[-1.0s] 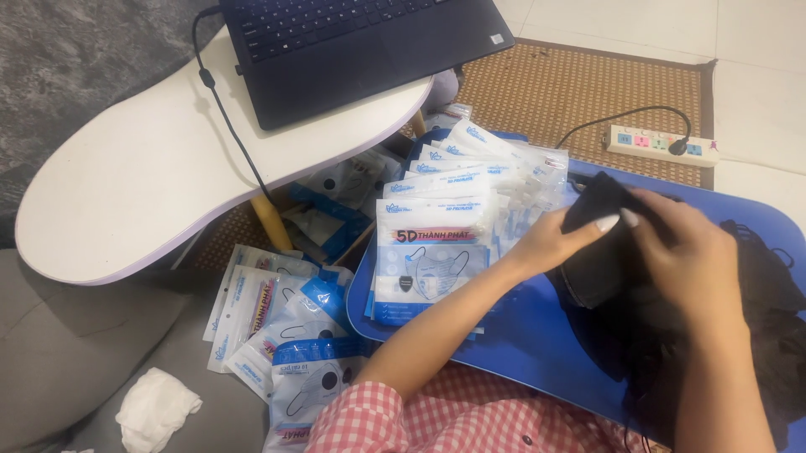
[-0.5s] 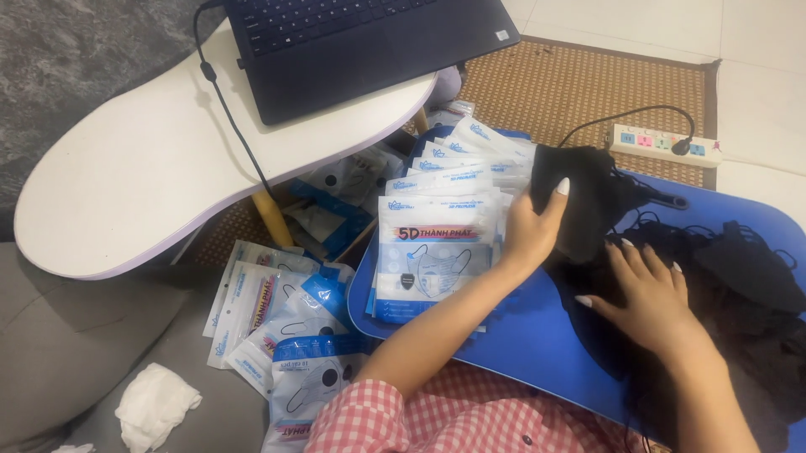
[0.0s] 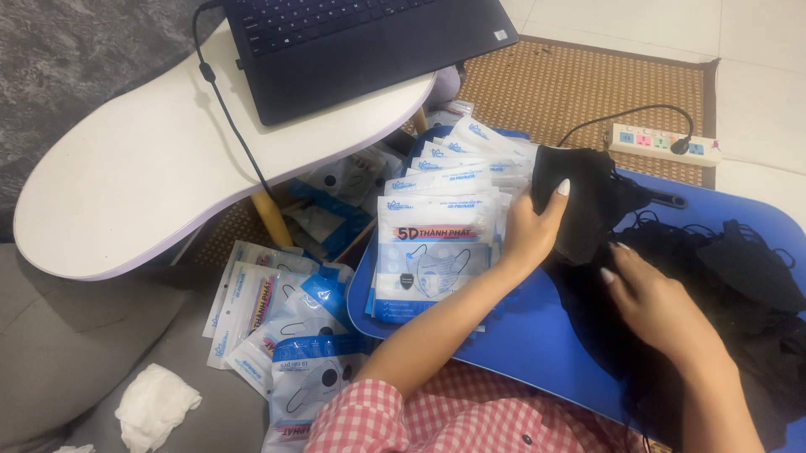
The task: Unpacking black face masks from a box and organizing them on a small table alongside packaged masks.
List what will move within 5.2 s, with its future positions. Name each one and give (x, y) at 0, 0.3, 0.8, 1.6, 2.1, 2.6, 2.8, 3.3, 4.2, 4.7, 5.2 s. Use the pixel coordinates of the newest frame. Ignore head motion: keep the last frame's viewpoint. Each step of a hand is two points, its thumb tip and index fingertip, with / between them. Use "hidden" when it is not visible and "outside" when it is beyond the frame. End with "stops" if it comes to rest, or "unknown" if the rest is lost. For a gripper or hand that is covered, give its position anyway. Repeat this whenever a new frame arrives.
stack of black face masks: (582, 201) (582, 201) (584, 202) (585, 203) (584, 204) (585, 204) (585, 203) (588, 207) (601, 205) (609, 216) (568, 192)
black face mask: hidden hidden (629, 276) (626, 277) (621, 287) (623, 292) (621, 286) (728, 233) hidden hidden hidden
left hand: (564, 191)/(562, 189) (564, 191)/(563, 190) (566, 191)/(564, 190) (566, 192)/(565, 192) (566, 193)/(565, 193) (567, 192)/(566, 191) (567, 192)/(566, 192) (576, 199)/(574, 188) (583, 210)/(582, 214) (611, 211)/(607, 213) (547, 183)/(552, 191)
right hand: (612, 284)/(613, 249) (607, 282)/(633, 246) (621, 297)/(645, 262) (625, 304)/(661, 254) (635, 293)/(652, 243) (651, 291)/(650, 278) (643, 314)/(654, 271) (759, 238)/(772, 207) (582, 231)/(589, 200) (610, 214)/(610, 177) (592, 293)/(627, 251)

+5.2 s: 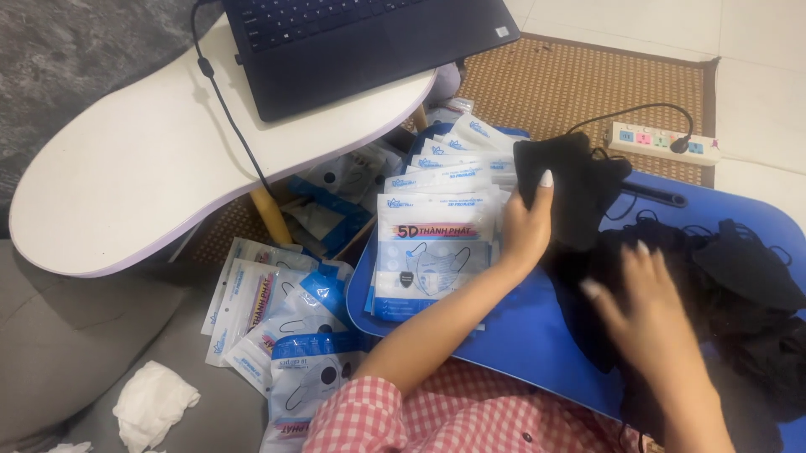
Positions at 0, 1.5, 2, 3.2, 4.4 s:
stack of black face masks: (569, 191) (611, 213) (620, 229) (640, 262) (684, 253)
left hand: (549, 182)/(553, 189) (585, 204)/(595, 208) (594, 215)/(605, 221) (598, 218)/(610, 217) (454, 224)/(454, 200)
right hand: (593, 292)/(628, 250) (595, 251)/(597, 212) (615, 258)/(616, 291) (621, 274)/(594, 279) (661, 277)/(643, 277)

